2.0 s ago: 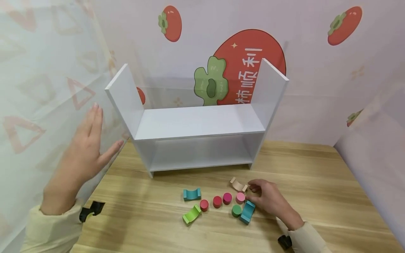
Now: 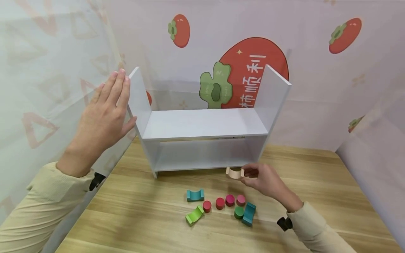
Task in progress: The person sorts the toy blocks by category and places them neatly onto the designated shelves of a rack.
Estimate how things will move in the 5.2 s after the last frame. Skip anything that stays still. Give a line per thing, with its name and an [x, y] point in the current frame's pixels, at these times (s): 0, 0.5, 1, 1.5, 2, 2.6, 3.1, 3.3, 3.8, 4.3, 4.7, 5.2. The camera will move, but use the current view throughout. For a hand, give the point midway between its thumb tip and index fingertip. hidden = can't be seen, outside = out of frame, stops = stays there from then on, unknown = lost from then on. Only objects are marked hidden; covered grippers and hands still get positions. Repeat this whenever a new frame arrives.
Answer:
natural wood arch block: [235, 174] [218, 159] [191, 139] [166, 129] [161, 130] stops
right hand: [242, 177] [225, 161] [198, 141] [174, 130] [168, 130] [170, 128] [184, 136] [190, 146] [201, 179] [204, 192] [203, 195] [201, 192]

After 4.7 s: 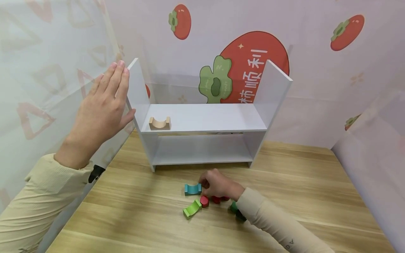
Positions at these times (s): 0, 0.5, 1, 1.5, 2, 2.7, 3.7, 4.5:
teal arch block: [193, 190] [193, 188] [191, 171] [195, 150] [191, 126] stops
right hand: [200, 190] [199, 187] [200, 172] [203, 149] [200, 127] [197, 123] [203, 141] [196, 193]

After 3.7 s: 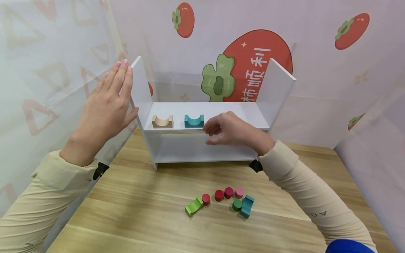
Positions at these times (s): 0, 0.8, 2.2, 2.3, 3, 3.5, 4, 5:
lime green arch block: [194, 206] [194, 206] [193, 198] [194, 195] [208, 160] [220, 131] [222, 121] [223, 122]
right hand: [205, 139] [198, 191] [198, 196] [199, 193] [214, 160] [227, 133] [229, 122] [239, 122]

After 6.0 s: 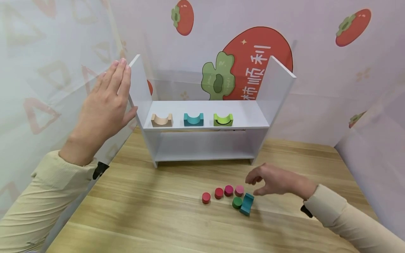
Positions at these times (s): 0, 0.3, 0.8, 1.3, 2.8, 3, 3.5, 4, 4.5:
teal arch block: [247, 204] [247, 204] [248, 205] [247, 208] [260, 130] [256, 124] [254, 120] stops
right hand: [251, 190] [249, 200] [248, 200] [250, 206] [267, 132] [264, 125] [261, 119] [257, 120] [256, 120]

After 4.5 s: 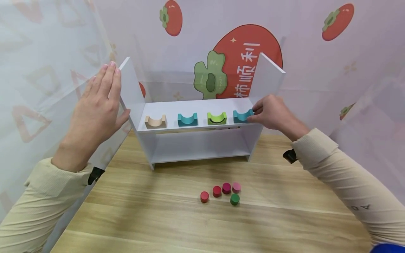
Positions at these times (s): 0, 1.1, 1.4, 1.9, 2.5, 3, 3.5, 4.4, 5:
light pink cylinder block: [236, 188] [236, 188] [236, 188] [236, 188] [236, 187] [233, 178] [219, 165] [184, 158] [161, 154]
right hand: [249, 117] [245, 149] [243, 169] [240, 186] [236, 189] [233, 181] [218, 169] [182, 161] [159, 158]

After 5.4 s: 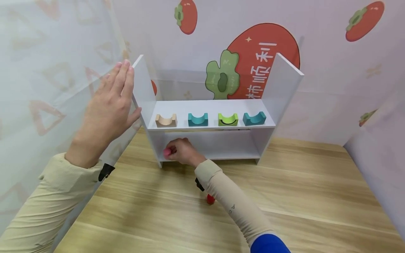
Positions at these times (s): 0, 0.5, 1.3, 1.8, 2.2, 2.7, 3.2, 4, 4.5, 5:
red cylinder block: [211, 199] [211, 199] [211, 199] [211, 199] [210, 198] [203, 182] [189, 164] [184, 154] stops
right hand: [166, 156] [168, 154] [197, 181] [212, 198] [209, 201] [202, 184] [188, 168] [183, 156] [187, 154] [204, 169]

